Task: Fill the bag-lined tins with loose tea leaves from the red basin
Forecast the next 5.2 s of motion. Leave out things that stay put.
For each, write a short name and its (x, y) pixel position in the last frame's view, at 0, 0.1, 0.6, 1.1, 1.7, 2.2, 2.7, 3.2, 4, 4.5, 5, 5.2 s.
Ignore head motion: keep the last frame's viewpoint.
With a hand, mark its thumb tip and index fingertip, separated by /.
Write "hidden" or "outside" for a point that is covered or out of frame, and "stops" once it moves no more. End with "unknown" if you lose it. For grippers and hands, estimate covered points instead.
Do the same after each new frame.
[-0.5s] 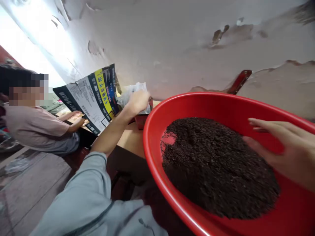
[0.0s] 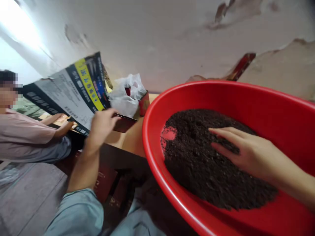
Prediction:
open red tin with plastic bag liner: (124, 119) (110, 112) (203, 115) (187, 121) (179, 120) (181, 118) (179, 118) (182, 118) (193, 119) (186, 119) (180, 125) (178, 126)
left hand: (119, 116)/(120, 113) (110, 111)/(113, 108) (174, 113)/(167, 108) (171, 120)/(167, 120) (173, 112)/(166, 119) (161, 115)/(167, 115) (161, 121)/(168, 109) (161, 117)/(176, 108) (170, 122)/(180, 112) (172, 130)/(178, 124) (156, 137)/(155, 141) (160, 146)/(156, 148)
right hand: (213, 142)/(207, 131) (219, 141)/(212, 129) (244, 133)/(234, 125) (219, 136)/(212, 128) (183, 114)/(180, 112) (193, 113)/(197, 117) (185, 128)/(183, 112) (184, 125)/(184, 115) (194, 130)/(186, 117) (193, 133)/(189, 124) (187, 131)/(181, 126) (183, 130)/(179, 124)

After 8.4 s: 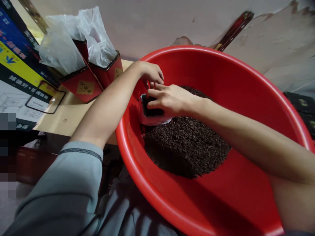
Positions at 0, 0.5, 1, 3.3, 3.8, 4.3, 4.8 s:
left hand: (160, 87)/(164, 84) (160, 88)/(161, 83) (159, 90)/(161, 90) unknown
right hand: (152, 110)/(148, 107) (159, 110)/(146, 112) (151, 95)/(150, 92) (148, 147)/(141, 143) (179, 128)/(176, 114) (187, 129)/(179, 115) (186, 129)/(178, 118)

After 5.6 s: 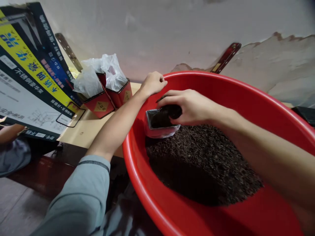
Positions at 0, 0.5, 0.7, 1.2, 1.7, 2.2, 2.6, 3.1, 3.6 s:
left hand: (164, 82)/(164, 85) (165, 86)/(167, 88) (166, 87)/(167, 89) (166, 124)/(167, 126) unknown
right hand: (168, 117)/(156, 109) (159, 123)/(152, 116) (158, 115)/(157, 113) (211, 135)/(217, 116) (210, 133)/(214, 119) (210, 133)/(214, 117) (206, 134)/(218, 116) (211, 135)/(207, 123) (200, 115)/(194, 105)

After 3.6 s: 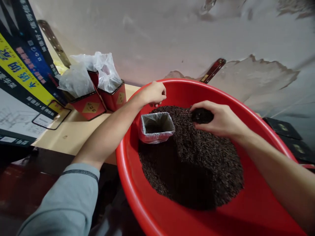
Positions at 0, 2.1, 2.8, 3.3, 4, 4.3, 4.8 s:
left hand: (162, 98)/(164, 102) (159, 131)/(164, 133) (165, 106)/(163, 109) (158, 100)/(158, 103) (166, 101)/(165, 106) unknown
right hand: (194, 123)/(189, 112) (188, 143)/(186, 137) (191, 126)/(193, 121) (152, 125)/(148, 121) (167, 119)/(163, 123) (195, 140)/(196, 128) (185, 149)/(186, 139)

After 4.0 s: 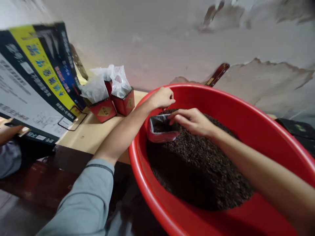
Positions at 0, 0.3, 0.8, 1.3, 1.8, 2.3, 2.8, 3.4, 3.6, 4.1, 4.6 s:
right hand: (173, 118)/(170, 122) (202, 140)/(203, 129) (192, 150)/(193, 141) (194, 149)/(191, 142) (185, 119)/(183, 116) (158, 123)/(158, 121) (204, 130)/(209, 130) (198, 132)/(203, 122) (199, 133)/(202, 123) (203, 132)/(200, 126) (166, 125)/(160, 120)

